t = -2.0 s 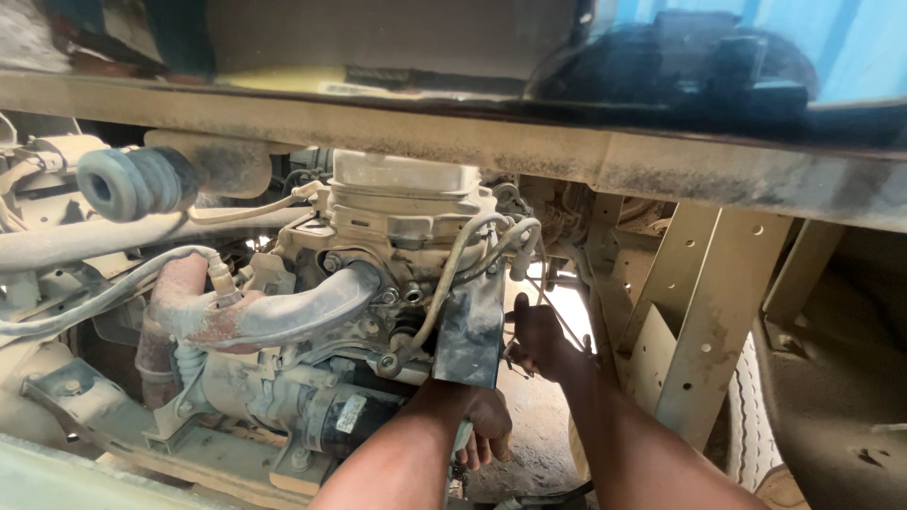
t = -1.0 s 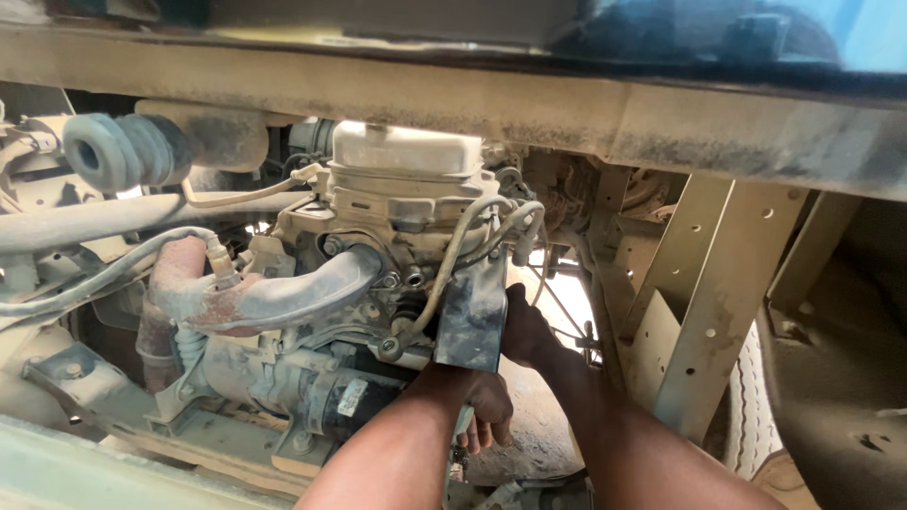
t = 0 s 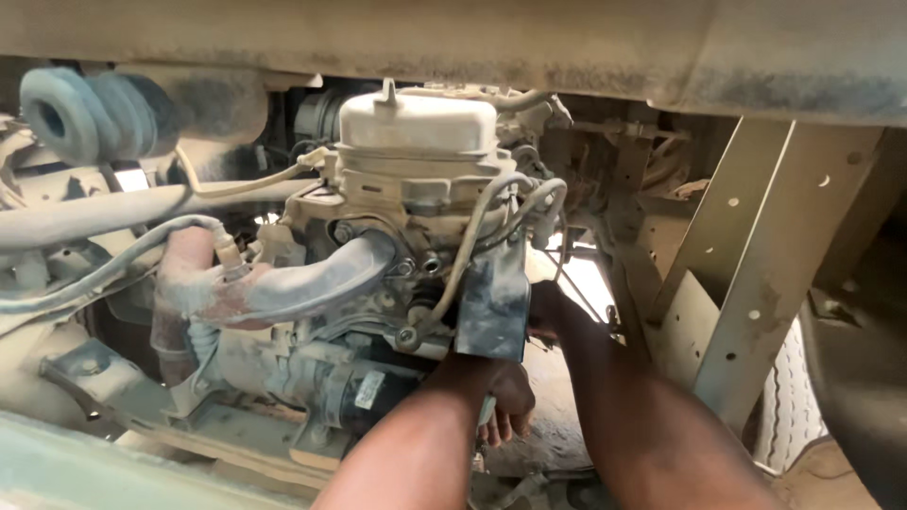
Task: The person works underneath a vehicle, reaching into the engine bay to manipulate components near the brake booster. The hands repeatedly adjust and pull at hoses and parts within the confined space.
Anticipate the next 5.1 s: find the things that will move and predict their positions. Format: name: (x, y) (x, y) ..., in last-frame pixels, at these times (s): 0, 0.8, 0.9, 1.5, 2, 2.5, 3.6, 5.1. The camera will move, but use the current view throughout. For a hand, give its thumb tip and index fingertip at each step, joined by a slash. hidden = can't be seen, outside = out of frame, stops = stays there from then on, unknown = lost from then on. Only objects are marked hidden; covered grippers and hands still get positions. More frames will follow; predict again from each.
small dark metal wrench: (541, 341) hidden hidden hidden hidden (528, 311) (540, 347) (536, 323)
left hand: (508, 304)/(509, 265) (512, 306)/(512, 261) (513, 306)/(513, 259) (511, 307)/(510, 255) (509, 309)/(508, 254) (509, 319)/(506, 259) (511, 325)/(508, 255) unknown
right hand: (498, 295)/(507, 306) (509, 312)/(506, 314) (500, 310)/(500, 317) (493, 310)/(490, 330) (486, 349)/(502, 377) (529, 299)/(526, 310) (520, 316)/(517, 331) (521, 255)/(512, 259)

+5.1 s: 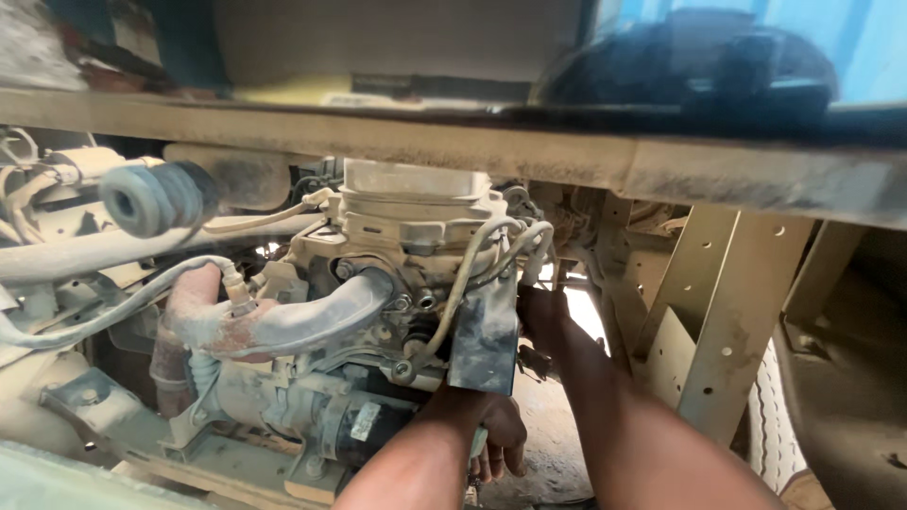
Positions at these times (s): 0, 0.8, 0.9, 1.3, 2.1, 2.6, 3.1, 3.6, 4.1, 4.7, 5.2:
small dark metal wrench: (526, 354) (516, 381) (516, 389) (520, 412) (517, 362) (524, 337) (522, 366) (521, 391) (517, 352) (513, 351) (515, 364)
right hand: (512, 289)/(504, 293) (486, 350)/(500, 372) (489, 369)/(499, 387) (477, 371)/(476, 391) (506, 329)/(506, 340) (504, 305)/(507, 321) (493, 328)/(490, 331) (505, 373)/(517, 391) (507, 317)/(512, 334) (501, 294)/(505, 320) (490, 329)/(500, 346)

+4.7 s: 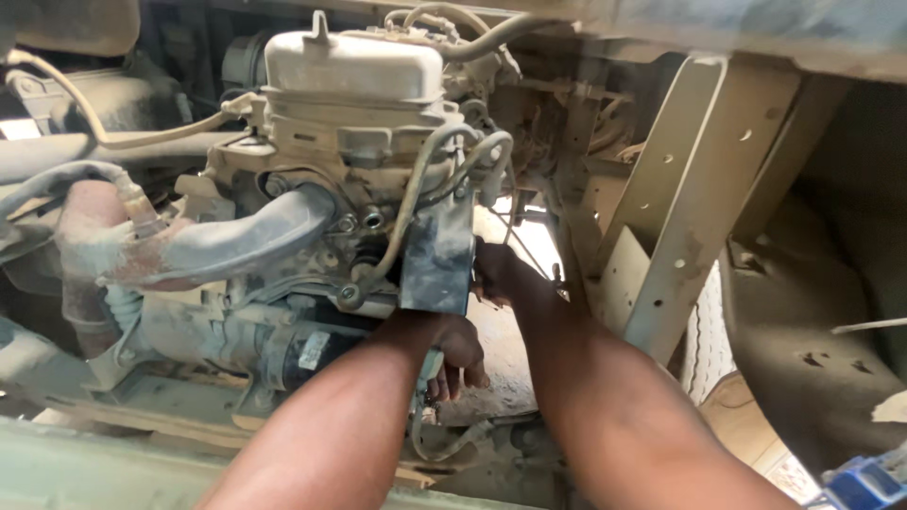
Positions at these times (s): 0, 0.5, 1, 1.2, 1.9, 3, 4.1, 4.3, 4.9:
small dark metal wrench: (478, 288) (481, 300) (485, 314) (495, 328) (484, 277) (481, 298) hidden hidden (484, 267)
right hand: (465, 229)/(469, 256) (455, 266)/(465, 283) (458, 292)/(466, 312) (460, 288)/(471, 320) (476, 265)/(486, 272) (450, 238)/(445, 247) (438, 265)/(441, 289) (441, 279)/(446, 301) (462, 286)/(471, 307)

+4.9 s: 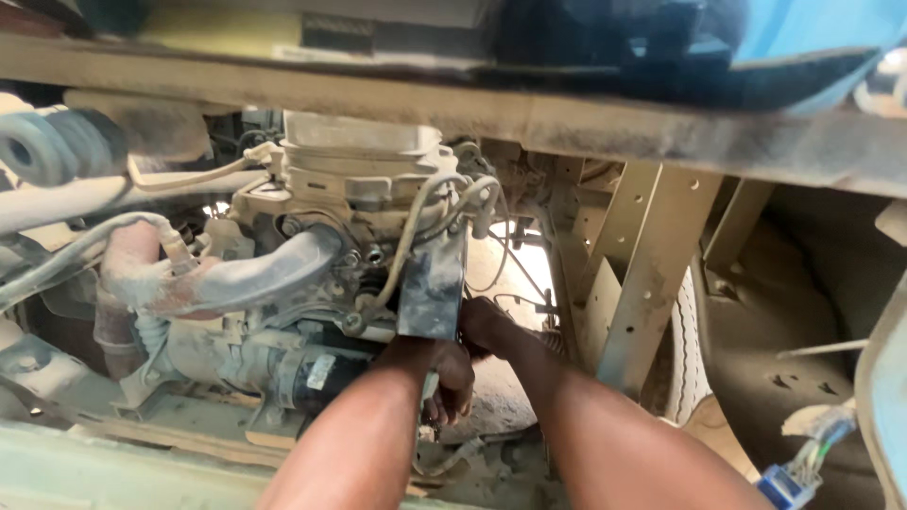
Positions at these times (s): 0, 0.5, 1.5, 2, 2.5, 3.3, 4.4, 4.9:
small dark metal wrench: (469, 300) (462, 292) (470, 273) (464, 310) (465, 327) (457, 345) (458, 288) (462, 300)
left hand: (450, 345)/(456, 273) (458, 403)/(456, 406) (441, 408)/(450, 409) (448, 385)/(454, 381) (452, 331)/(457, 317) (443, 304)/(445, 281) (446, 300)/(444, 271) (443, 298)/(440, 267)
right hand: (448, 318)/(457, 337) (459, 283)/(467, 295) (469, 246)/(466, 254) (464, 298)/(462, 295) (452, 310)/(456, 310) (435, 314)/(440, 318) (463, 248)/(456, 258) (447, 266)/(437, 266)

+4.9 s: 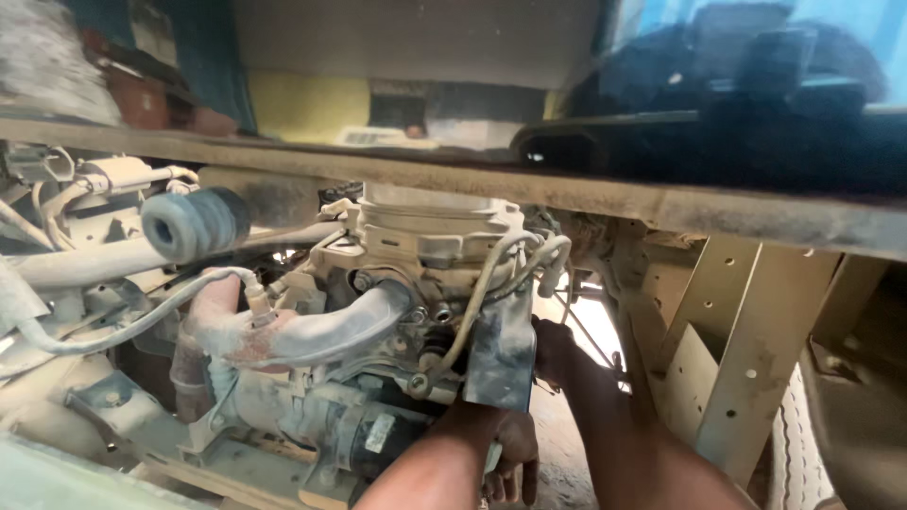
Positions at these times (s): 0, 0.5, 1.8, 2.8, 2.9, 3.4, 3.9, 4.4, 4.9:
small dark metal wrench: (540, 355) (541, 366) (540, 369) hidden hidden hidden hidden (548, 395) (536, 350)
left hand: (519, 352)/(515, 317) (523, 358)/(518, 321) (524, 359)/(512, 317) (525, 362)/(512, 315) (525, 362)/(512, 313) (526, 360)/(511, 310) (528, 362)/(511, 310) (539, 357)/(519, 303) (534, 358)/(513, 302)
right hand: (523, 316)/(512, 316) (537, 329)/(536, 341) (546, 370)/(558, 369) (509, 397)/(509, 380) (505, 386)/(506, 371) (497, 381)/(499, 370) (491, 388)/(495, 391) (534, 358)/(535, 374) (531, 329)/(521, 338)

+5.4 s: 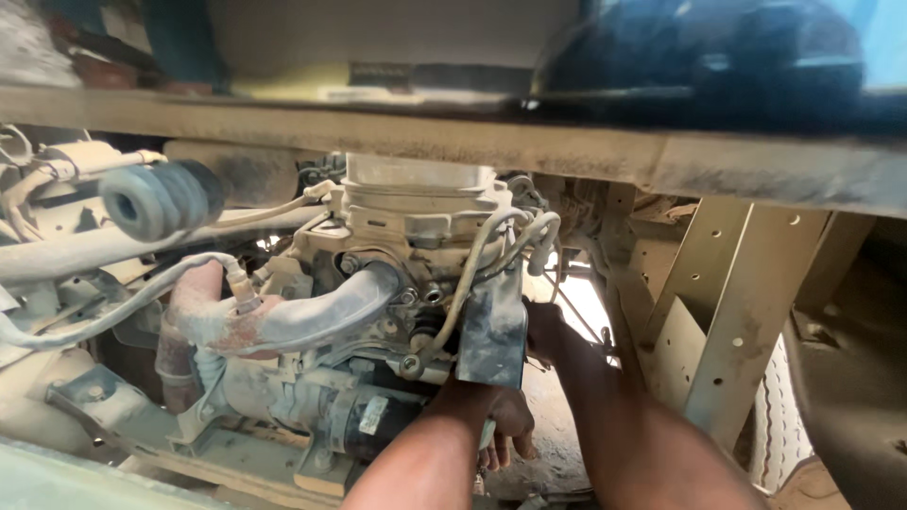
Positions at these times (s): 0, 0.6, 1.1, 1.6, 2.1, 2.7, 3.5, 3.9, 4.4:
small dark metal wrench: hidden hidden hidden (529, 393) (530, 340) (533, 345) (534, 324) hidden hidden
right hand: (506, 314)/(505, 321) (503, 328)/(499, 330) (499, 342)/(503, 367) (499, 364)/(502, 383) (520, 306)/(514, 318) (517, 305)/(515, 307) (521, 299)/(527, 295) (500, 311)/(517, 310) (501, 313)/(511, 319)

